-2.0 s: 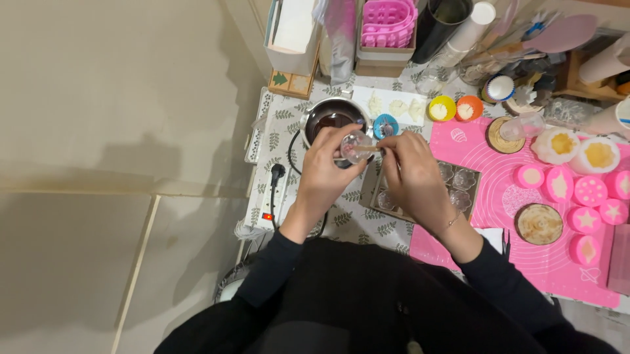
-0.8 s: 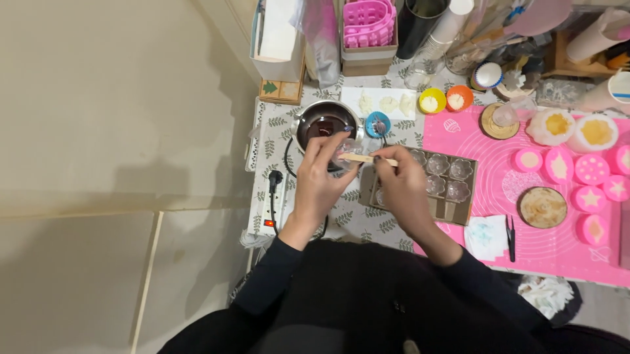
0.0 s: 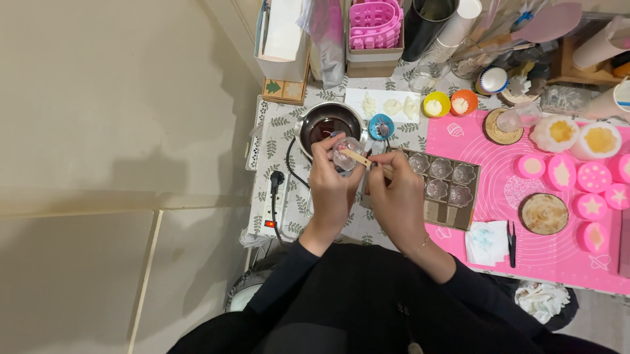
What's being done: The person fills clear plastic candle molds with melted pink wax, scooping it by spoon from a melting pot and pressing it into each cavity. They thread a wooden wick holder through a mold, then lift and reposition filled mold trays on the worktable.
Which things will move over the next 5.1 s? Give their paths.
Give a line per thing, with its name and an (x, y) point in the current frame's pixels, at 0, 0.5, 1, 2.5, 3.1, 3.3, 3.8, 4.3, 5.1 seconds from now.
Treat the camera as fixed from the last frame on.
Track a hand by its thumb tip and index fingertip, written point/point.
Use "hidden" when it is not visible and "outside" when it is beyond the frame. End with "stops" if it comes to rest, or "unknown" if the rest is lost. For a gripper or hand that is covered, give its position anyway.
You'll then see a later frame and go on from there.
clear plastic flower-shaped mold: (348, 153) (347, 140) (349, 149) (335, 134) (338, 145) (347, 141) (365, 157) (415, 197) hidden
flat wooden stick: (362, 161) (362, 153) (357, 156) (345, 154) (343, 158) (353, 153) (417, 155) (470, 174) (364, 142)
left hand: (366, 157)/(340, 138) (364, 144)/(340, 117) (362, 154)/(345, 132) (355, 142)/(320, 108) (355, 140)/(329, 130) (362, 146)/(335, 128) (377, 169)/(362, 142) (417, 209)/(417, 183) (315, 182)/(308, 180)
right hand: (377, 166)/(375, 162) (378, 163)/(372, 157) (372, 167)/(368, 171) (357, 168)/(355, 177) (353, 171)/(348, 176) (362, 166)/(357, 171) (424, 187)/(418, 184) (477, 193)/(471, 194) (380, 152)/(380, 150)

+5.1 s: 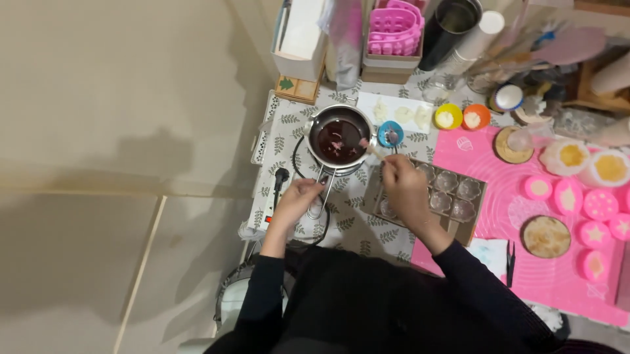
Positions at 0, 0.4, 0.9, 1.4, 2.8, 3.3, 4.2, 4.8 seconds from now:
flat wooden stick: (375, 151) (350, 151) (356, 154) (359, 157) (366, 155) (361, 154) (442, 199) (415, 218)
left hand: (320, 186)/(314, 183) (323, 177)/(338, 183) (317, 172)/(335, 180) (313, 170)/(334, 180) (319, 174)/(338, 186) (321, 176)/(338, 186) (301, 163)/(297, 160) (328, 185)/(323, 164)
right hand: (390, 164)/(390, 161) (357, 165)/(355, 155) (362, 171)/(357, 160) (364, 176)/(361, 167) (378, 163)/(376, 161) (366, 165)/(368, 167) (450, 215)/(441, 214) (430, 223)/(431, 220)

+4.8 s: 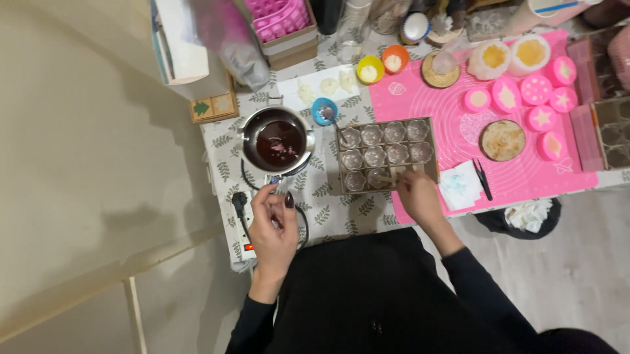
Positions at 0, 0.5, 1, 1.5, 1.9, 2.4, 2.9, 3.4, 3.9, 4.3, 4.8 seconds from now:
cardboard tray of pink wax molds: (598, 67) (598, 67) (598, 67) (598, 67) (622, 80) (609, 79) (604, 79) (607, 76) (622, 71) (566, 110) (470, 153)
left hand: (288, 204)/(273, 185) (360, 177)/(341, 157) outside outside outside outside outside outside outside outside (566, 211)/(541, 177)
right hand: (402, 182)/(402, 179) (520, 163)/(520, 157) outside outside outside outside outside outside outside outside outside

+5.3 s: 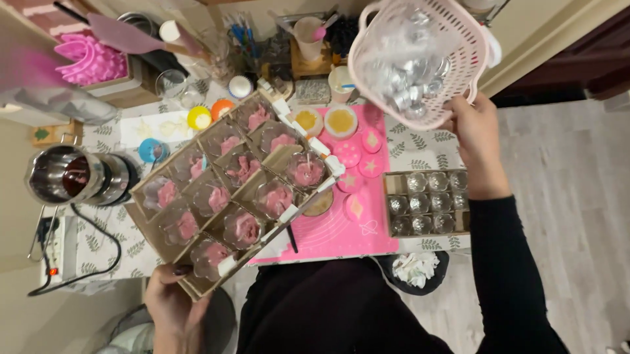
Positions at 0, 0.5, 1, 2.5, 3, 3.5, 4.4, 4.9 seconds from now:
pale pink basket with bagged metal pieces: (418, 59) (288, 218) (270, 230) stops
cardboard tray of pink wax molds: (234, 192) (116, 187) (144, 178) (265, 162) (284, 160) (307, 169) (156, 178) (2, 269)
cardboard tray of clear molds with wicks: (428, 203) (428, 203) (428, 203) (474, 171) (445, 133) (432, 118) stops
left hand: (175, 271)/(187, 249) (86, 293)/(95, 252) (107, 261)/(121, 222) (205, 236)/(215, 207) (224, 232)/(233, 207) (260, 229)/(258, 210) (136, 276)/(137, 245) outside/(30, 330)
right hand: (452, 103)/(445, 92) (324, 207)/(320, 200) (317, 223)/(319, 211) (491, 207)/(478, 201) (459, 161)/(448, 159) (403, 170)/(399, 150) (399, 189)/(401, 179) (228, 181)/(235, 179)

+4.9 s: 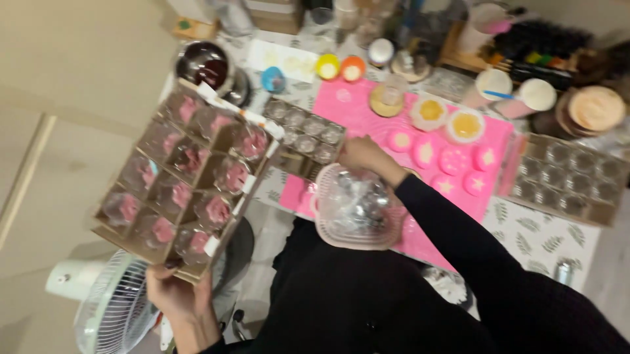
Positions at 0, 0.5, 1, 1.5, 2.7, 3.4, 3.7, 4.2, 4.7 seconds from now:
flat wooden stick: (296, 163) (296, 163) (296, 163) (296, 163) hidden hidden hidden (349, 138) (354, 143)
pale pink basket with bagged metal pieces: (360, 206) (360, 206) (360, 206) (365, 206) (496, 251) stops
cardboard tray of pink wax molds: (187, 177) (164, 155) (167, 137) (180, 124) (242, 121) (246, 130) (307, 152) (291, 141) (293, 143)
cardboard tray of empty clear molds: (303, 140) (289, 135) (288, 138) (301, 153) (301, 153) (301, 153) (301, 153) hidden hidden
left hand: (168, 266)/(163, 226) (130, 236)/(132, 204) (123, 213)/(130, 189) (122, 191)/(138, 162) (176, 193)/(197, 163) (178, 180)/(194, 157) (240, 171)/(260, 154) (228, 138)/(246, 119) (241, 124)/(249, 122)
right hand: (341, 157)/(346, 157) (335, 140)/(332, 135) (349, 135)/(351, 133) (396, 206)/(412, 190) (414, 215)/(426, 201) (361, 177)/(352, 178) (380, 153)/(373, 148) (345, 157)/(342, 159) (349, 161)/(346, 163)

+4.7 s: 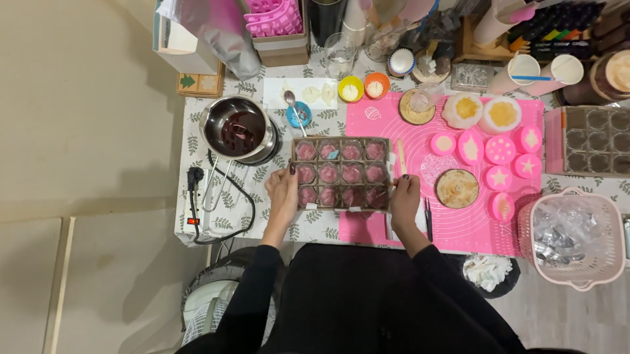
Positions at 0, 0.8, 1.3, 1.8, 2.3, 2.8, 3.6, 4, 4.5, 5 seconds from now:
flat wooden stick: (402, 159) (399, 148) (267, 167) (210, 187) (187, 190) (208, 185) (318, 174) (322, 109) (316, 110) (414, 127)
small metal spoon: (296, 114) (296, 114) (296, 114) (291, 132) (303, 116) (306, 113) (304, 121) (304, 121) (314, 104) (403, 119)
left hand: (297, 172)/(295, 166) (292, 146)/(282, 146) (298, 180)/(305, 164) (247, 195)/(253, 178) (224, 193)/(230, 175) (241, 191)/(253, 175) (336, 207)/(339, 216) (314, 196)/(316, 191) (315, 191)/(311, 186) (338, 159)/(336, 150)
right hand: (403, 179)/(399, 181) (405, 170)/(406, 170) (313, 171)/(313, 184) (294, 141)/(305, 129) (316, 117)/(318, 119) (314, 115)/(321, 115) (328, 195)/(317, 199) (335, 117)/(337, 114) (327, 118)/(330, 116) (403, 138)/(401, 139)

